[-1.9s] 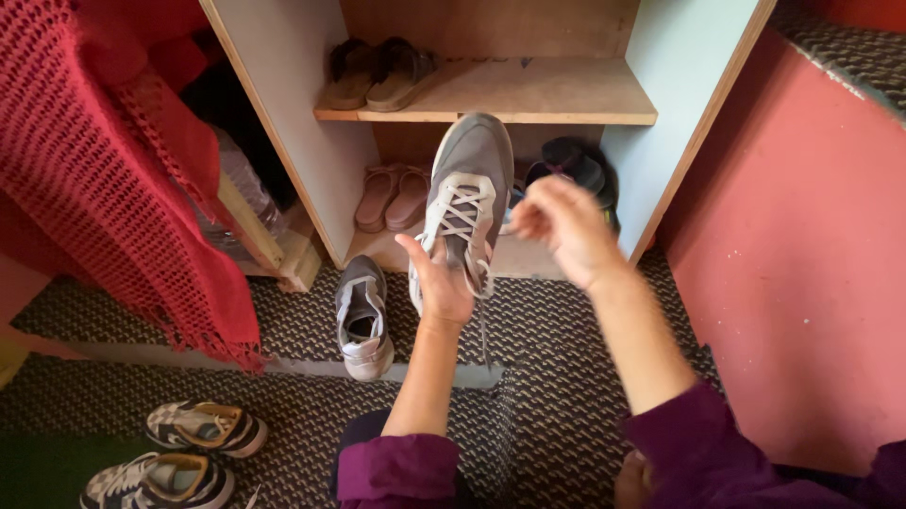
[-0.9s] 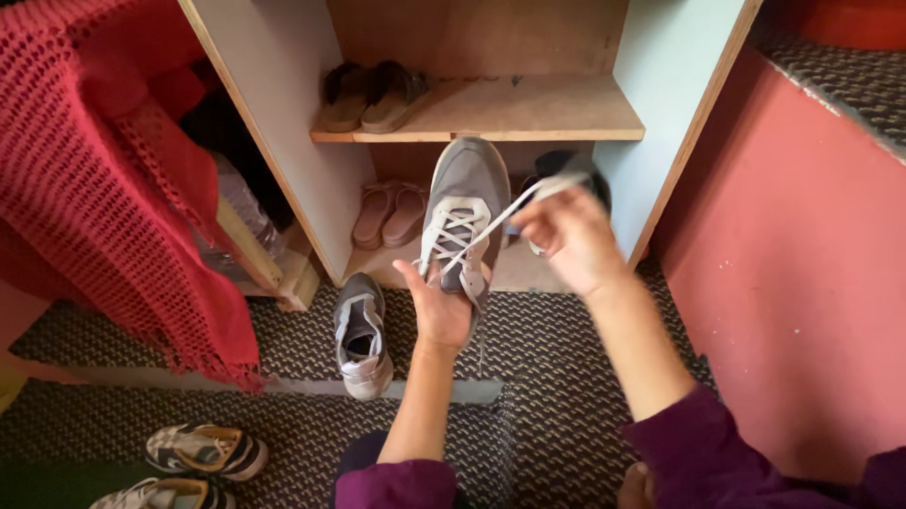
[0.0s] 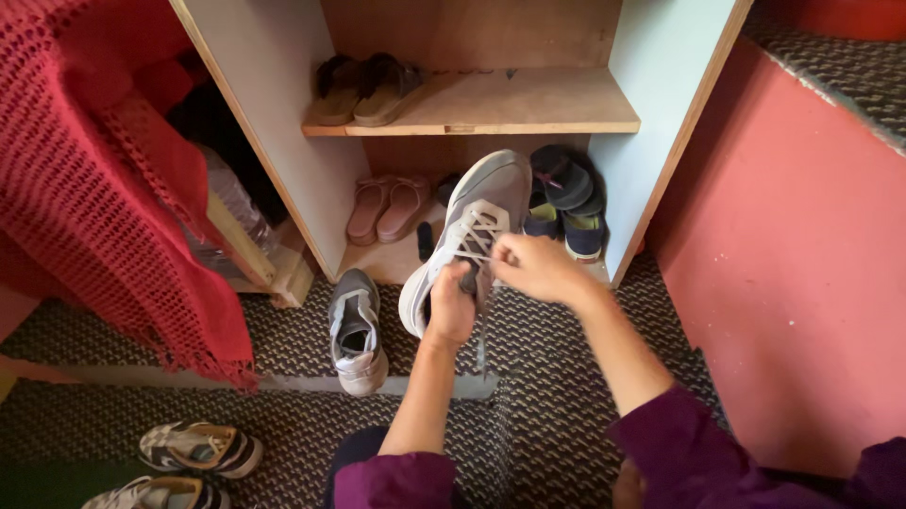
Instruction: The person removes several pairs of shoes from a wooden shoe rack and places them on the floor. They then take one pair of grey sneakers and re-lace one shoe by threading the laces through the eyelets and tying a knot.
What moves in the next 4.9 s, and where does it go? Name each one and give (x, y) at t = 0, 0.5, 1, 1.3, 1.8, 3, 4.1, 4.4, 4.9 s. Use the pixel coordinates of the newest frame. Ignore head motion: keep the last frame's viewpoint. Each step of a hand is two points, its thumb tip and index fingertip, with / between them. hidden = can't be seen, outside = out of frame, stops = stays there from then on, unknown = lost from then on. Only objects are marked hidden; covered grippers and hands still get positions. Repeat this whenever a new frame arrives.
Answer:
grey sneaker: (473, 238) (471, 255) (489, 238) (490, 238) (490, 226) (464, 236) (473, 233) (452, 230) (471, 223)
white shoelace: (477, 240) (483, 255) (480, 249) (479, 243) (492, 237) (475, 241) (481, 244) (452, 233) (477, 228)
left hand: (460, 256)/(479, 248) (473, 262)/(487, 261) (444, 246)/(499, 242) (473, 262)/(495, 254) (472, 250)/(497, 236) (438, 247)/(461, 229) (455, 255)/(478, 237) (435, 252)/(453, 235) (461, 253)/(492, 241)
right hand: (498, 269)/(505, 264) (497, 235)/(495, 235) (486, 266)/(484, 253) (479, 265)/(478, 253) (524, 224)/(526, 246) (544, 220)/(539, 223) (507, 247)/(502, 250) (615, 190)/(607, 191) (474, 262)/(476, 246)

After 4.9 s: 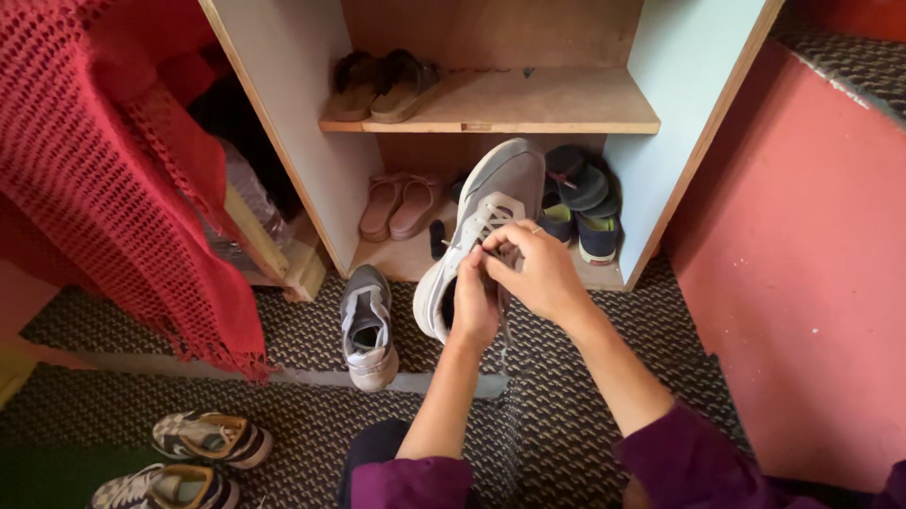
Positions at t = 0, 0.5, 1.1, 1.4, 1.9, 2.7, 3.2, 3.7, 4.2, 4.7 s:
grey sneaker: (486, 219) (496, 220) (457, 214) (458, 213) (474, 222) (487, 219) (491, 216) (493, 207) (485, 219) (486, 212)
white shoelace: (493, 225) (499, 227) (466, 238) (465, 232) (487, 240) (487, 237) (493, 230) (480, 234) (489, 227) (471, 233)
left hand: (475, 250)/(506, 238) (478, 247)/(504, 243) (429, 240)/(448, 214) (438, 243)/(455, 219) (487, 268)/(477, 220) (493, 265)/(491, 223) (505, 276)/(497, 235) (504, 269)/(500, 240) (506, 277)/(484, 227) (500, 276)/(476, 226)
right hand: (489, 259)/(491, 243) (487, 275)/(492, 269) (561, 207)/(553, 214) (490, 270)/(492, 270) (514, 240)/(507, 228) (492, 261)/(495, 256) (506, 240)/(514, 240) (500, 257)/(494, 245) (509, 227)/(502, 223) (500, 266)/(489, 253)

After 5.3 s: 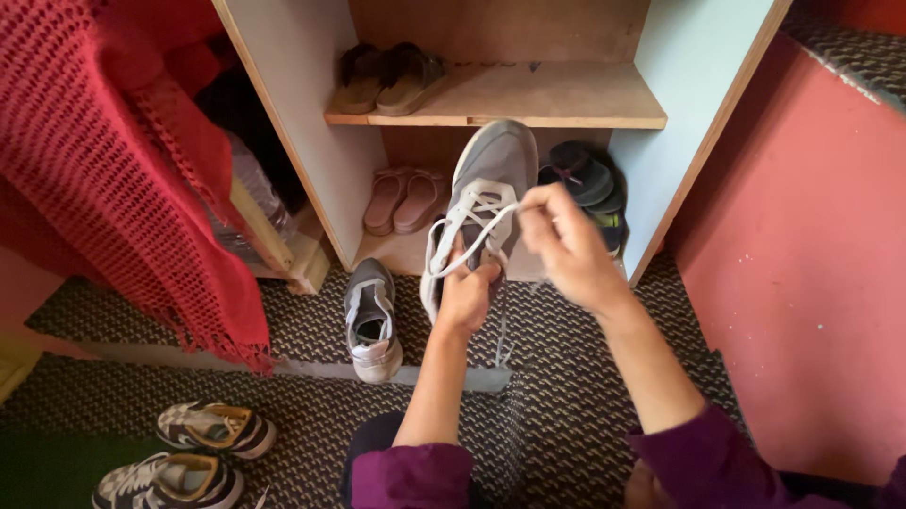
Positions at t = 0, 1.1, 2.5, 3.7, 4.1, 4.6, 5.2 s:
grey sneaker: (484, 211) (493, 209) (497, 218) (493, 222) (483, 224) (498, 220) (450, 214)
white shoelace: (480, 226) (481, 222) (486, 229) (493, 223) (483, 224) (493, 224) (453, 214)
left hand: (497, 268)/(466, 217) (496, 255)/(495, 221) (484, 240)/(510, 235) (473, 233)/(493, 223) (465, 235)/(490, 221) (488, 242)/(513, 235) (423, 230)/(444, 207)
right hand: (519, 214)/(515, 209) (497, 249)/(489, 219) (499, 241)/(499, 234) (526, 227)/(532, 224) (553, 208)/(565, 195) (502, 242)/(509, 236) (558, 214)/(561, 210)

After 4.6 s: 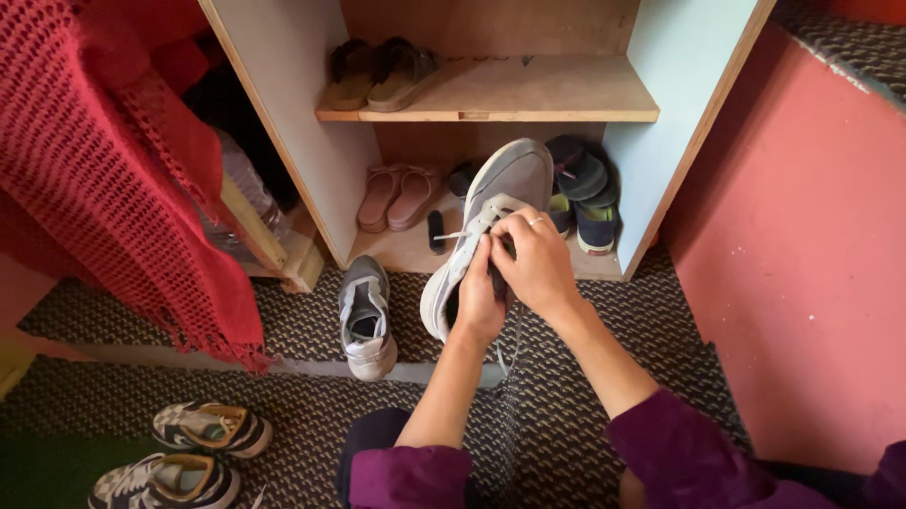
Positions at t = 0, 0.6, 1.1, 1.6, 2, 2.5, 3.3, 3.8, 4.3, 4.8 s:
grey sneaker: (490, 218) (442, 213) (461, 212) (467, 217) (476, 215) (488, 219) stops
white shoelace: (484, 222) (444, 213) (472, 217) (467, 222) (473, 225) (494, 215) (487, 222) (489, 221) (477, 233) (475, 231)
left hand: (480, 240)/(505, 233) (415, 229)/(435, 206) (468, 245)/(464, 213) (446, 226)/(479, 226) (475, 245)/(480, 223) (512, 268)/(483, 217) (508, 268)/(481, 215) (509, 271)/(485, 223) (509, 271)/(510, 251) (507, 273)/(499, 237)
right hand: (493, 240)/(500, 234) (549, 212)/(553, 207) (504, 238)/(503, 241) (501, 236)/(498, 229) (494, 247)/(501, 244) (511, 234)/(523, 229) (518, 248)/(514, 234) (515, 231)/(516, 223) (514, 232)/(511, 222) (511, 236)/(516, 230)

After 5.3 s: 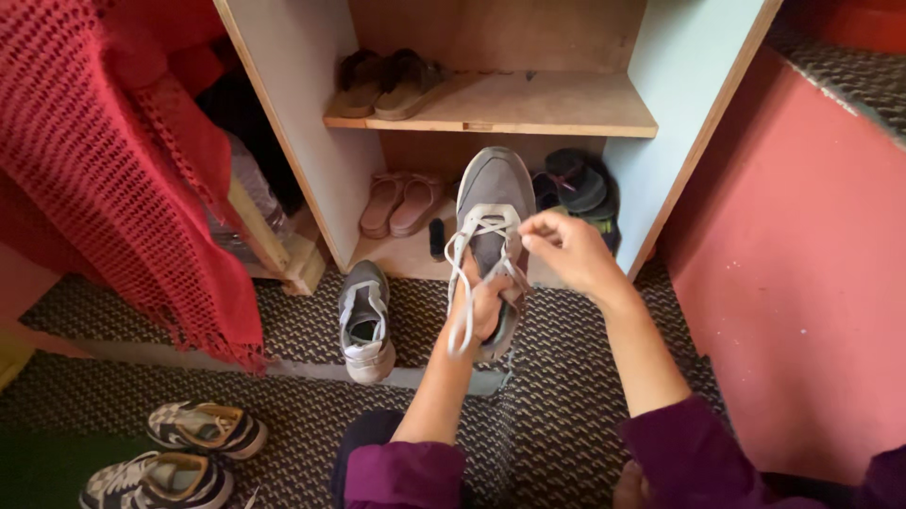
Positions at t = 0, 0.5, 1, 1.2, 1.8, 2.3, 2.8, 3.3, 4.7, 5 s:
grey sneaker: (491, 239) (487, 237) (485, 232) (477, 230) (483, 227) (471, 225) (482, 225) (489, 223) (493, 229) (486, 236)
white shoelace: (477, 243) (483, 247) (494, 243) (475, 235) (483, 233) (468, 229) (482, 229) (488, 230) stops
left hand: (508, 282)/(479, 230) (510, 281)/(470, 231) (504, 275)/(470, 223) (497, 275)/(455, 224) (504, 274)/(467, 221) (494, 275)/(454, 221) (501, 274)/(486, 235) (511, 276)/(502, 239) (513, 274)/(503, 241) (509, 275)/(495, 239)
right hand: (521, 242)/(517, 234) (522, 243)/(520, 238) (571, 198)/(573, 192) (563, 224)/(557, 208) (514, 246)/(514, 258) (544, 236)/(545, 234) (500, 255)/(506, 253) (513, 236)/(525, 225) (520, 238)/(523, 233) (521, 231)/(517, 237)

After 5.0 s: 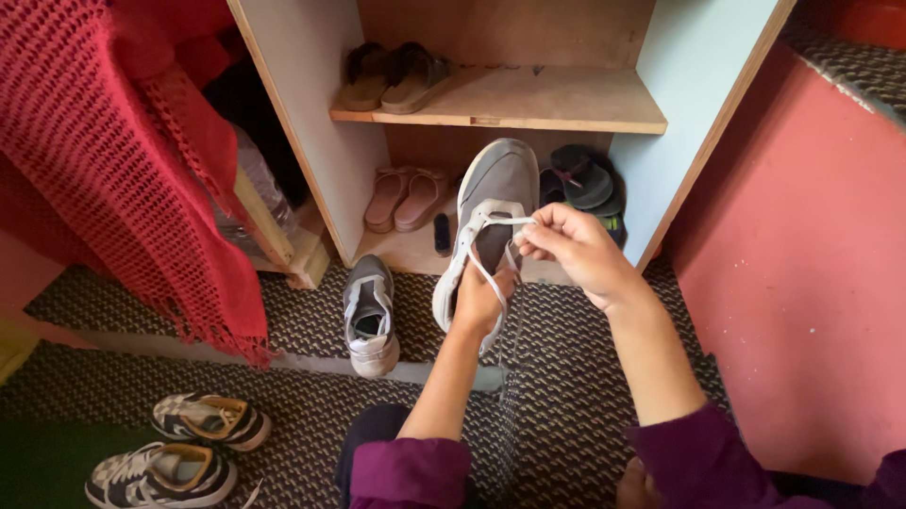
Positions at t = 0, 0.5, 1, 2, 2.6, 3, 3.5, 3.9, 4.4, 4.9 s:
white shoelace: (497, 226) (501, 234) (504, 237) (493, 237) (491, 235) (492, 235) (481, 234) (487, 244) (496, 240) (492, 234)
left hand: (514, 272)/(501, 236) (520, 269)/(498, 227) (511, 271)/(494, 234) (510, 259)/(494, 232) (515, 263)/(499, 231) (512, 251)/(496, 228) (504, 257)/(483, 227) (511, 262)/(519, 260) (487, 241)/(512, 242) (464, 234)/(494, 226)
right hand: (528, 227)/(523, 234) (524, 245)/(525, 230) (565, 201)/(563, 199) (534, 231)/(526, 241) (529, 224)/(536, 233) (525, 240)/(523, 252) (536, 236)/(539, 234) (506, 242)/(513, 225) (509, 244)/(512, 243) (540, 220)/(534, 239)

